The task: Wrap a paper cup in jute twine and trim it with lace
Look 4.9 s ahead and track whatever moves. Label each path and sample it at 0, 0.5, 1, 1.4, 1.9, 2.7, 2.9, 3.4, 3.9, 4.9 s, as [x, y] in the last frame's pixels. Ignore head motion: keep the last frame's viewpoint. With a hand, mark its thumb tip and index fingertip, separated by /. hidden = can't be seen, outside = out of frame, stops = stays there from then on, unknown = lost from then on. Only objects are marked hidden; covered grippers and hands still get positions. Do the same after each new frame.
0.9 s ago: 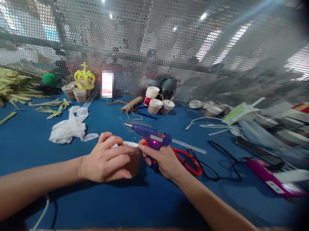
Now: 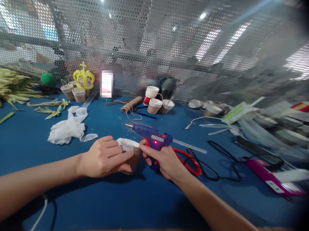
blue hot glue gun: [154, 137] [154, 137] [168, 130] [169, 131] [166, 132] [165, 131] [165, 131] [165, 131] [163, 133] [160, 139]
jute-wrapped paper cup: [130, 159] [131, 159] [136, 145] [137, 149] [136, 150] [137, 149] [137, 148] [136, 149] [135, 150] [128, 145]
white lace strip: [125, 144] [125, 144] [126, 134] [125, 136] [124, 138] [124, 137] [124, 137] [124, 137] [122, 132] [125, 152]
left hand: [130, 168]/[133, 154] [130, 168]/[135, 153] [122, 142]/[121, 147] [119, 131]/[115, 136] [118, 127]/[112, 133] [120, 133]/[116, 134] [120, 134]/[115, 134] [118, 125]/[114, 134] [124, 134]/[120, 139] [134, 156]/[135, 144]
right hand: [140, 145]/[141, 145] [140, 144]/[141, 145] [152, 138]/[154, 137] [153, 139]/[155, 139] [151, 140]/[153, 140] unknown

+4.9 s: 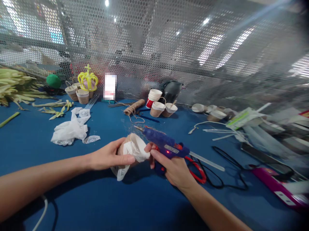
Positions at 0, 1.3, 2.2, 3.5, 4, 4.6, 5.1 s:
blue hot glue gun: [164, 144] [163, 151] [162, 151] [161, 150] [160, 150] [160, 149] [159, 146]
jute-wrapped paper cup: [131, 149] [122, 144] stops
white lace strip: [128, 155] [120, 157] stops
left hand: [137, 161]/[138, 147] [128, 154]/[122, 140] [128, 156]/[123, 140] stops
right hand: [151, 148]/[149, 149] [154, 160]/[171, 175] [152, 159]/[169, 175] [152, 159]/[164, 171] [152, 158]/[163, 168] [152, 157]/[159, 167] [150, 155]/[158, 164]

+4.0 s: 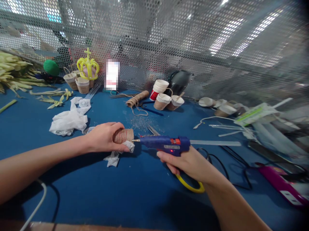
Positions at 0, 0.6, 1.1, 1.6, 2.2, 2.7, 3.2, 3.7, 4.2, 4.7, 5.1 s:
blue hot glue gun: [165, 144] [164, 143] [164, 141] [165, 137] [166, 141] [163, 139] [162, 143] [163, 142] [161, 143] [162, 137] [162, 138]
left hand: [129, 149]/[125, 132] [129, 149]/[125, 132] [130, 151]/[125, 132] [129, 152]/[125, 132] [128, 152]/[126, 131] [129, 154]/[125, 132] [128, 152]/[125, 132] [129, 152]/[125, 132] [129, 152]/[125, 132] [129, 156]/[126, 133] [129, 152]/[125, 132]
right hand: [156, 152]/[166, 163] [155, 152]/[163, 162] [154, 149]/[161, 158] [156, 145]/[162, 156] [155, 149]/[170, 163] [154, 146]/[163, 157] [152, 152]/[165, 165] [154, 151]/[163, 160] [152, 153]/[161, 161] [153, 144]/[159, 155] [153, 146]/[160, 157]

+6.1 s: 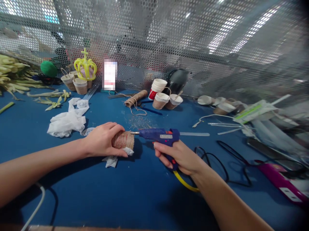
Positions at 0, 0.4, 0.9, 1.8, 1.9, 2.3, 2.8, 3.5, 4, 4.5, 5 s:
blue hot glue gun: [160, 135] [160, 140] [160, 140] [167, 131] [172, 125] [170, 121] [158, 121] [160, 124] stops
jute-wrapped paper cup: [123, 141] [122, 137] [121, 136] [123, 138] [122, 134] [120, 130] [122, 132] [124, 133] [138, 131] [135, 141] [130, 152]
white lace strip: [120, 155] [120, 151] [120, 151] [121, 154] [121, 149] [120, 146] [121, 148] [124, 149] [140, 136] [129, 136] [130, 138]
left hand: [128, 156]/[124, 132] [128, 150]/[123, 132] [128, 149]/[122, 131] [129, 154]/[124, 130] [129, 148]/[122, 128] [128, 140]/[121, 126] [129, 144]/[122, 127] [132, 143]/[125, 132] [136, 155]/[127, 126] [125, 133]/[120, 136] [121, 127]/[116, 128]
right hand: [152, 143]/[158, 155] [152, 149]/[158, 160] [152, 149]/[158, 160] [158, 139]/[158, 147] [164, 135]/[162, 135] [162, 124]/[166, 129] [159, 123]/[163, 130] [135, 143]/[135, 145] [152, 133]/[151, 135] [146, 144]/[145, 146] [146, 155]/[148, 156]

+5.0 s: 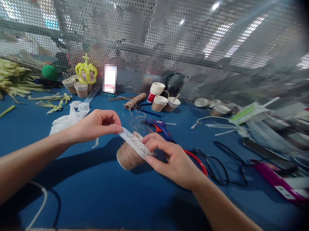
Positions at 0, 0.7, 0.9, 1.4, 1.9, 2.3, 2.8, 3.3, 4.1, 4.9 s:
jute-wrapped paper cup: [131, 153] [128, 159] [127, 161] [124, 171] [130, 152] [129, 142] [127, 139] [127, 142] [129, 146] [130, 149]
white lace strip: [131, 140] [130, 148] [130, 150] [130, 157] [139, 141] [135, 137] [134, 137] [135, 139] [138, 145] [139, 148]
left hand: [123, 129]/[118, 130] [124, 133]/[119, 135] [125, 135]/[120, 136] [127, 142]/[122, 144] [124, 125]/[123, 130] [134, 158]/[131, 125] [131, 151]/[127, 127] [131, 154]/[129, 128] [129, 161]/[133, 129] [128, 161]/[136, 130]
right hand: [146, 156]/[148, 156] [145, 164]/[147, 167] [144, 166]/[146, 168] [144, 174]/[148, 178] [147, 155]/[149, 157] [141, 149]/[141, 148] [149, 146]/[143, 145] [145, 153]/[139, 151] [145, 152]/[140, 149] [147, 148]/[139, 141]

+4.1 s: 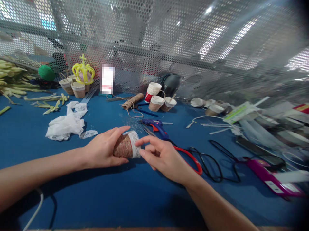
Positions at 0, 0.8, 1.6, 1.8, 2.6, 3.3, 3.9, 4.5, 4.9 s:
jute-wrapped paper cup: [126, 146] [127, 148] [125, 143] [125, 142] [125, 144] [126, 146] [127, 149] [122, 149] [121, 152]
white lace strip: [135, 144] [136, 147] [135, 142] [135, 141] [134, 142] [136, 145] [135, 142] [130, 143] [126, 145]
left hand: [126, 160]/[130, 129] [125, 160]/[133, 130] [128, 154]/[127, 127] [128, 153]/[127, 128] [128, 151]/[126, 128] [125, 160]/[130, 124] [129, 174]/[135, 130] [124, 132]/[119, 135] [123, 132]/[122, 136]
right hand: [142, 150]/[137, 148] [143, 147]/[136, 140] [143, 154]/[135, 146] [142, 155]/[135, 147] [142, 154]/[133, 145] [141, 154]/[132, 142] [134, 150]/[131, 149] [133, 153]/[134, 156] [132, 157]/[138, 161]

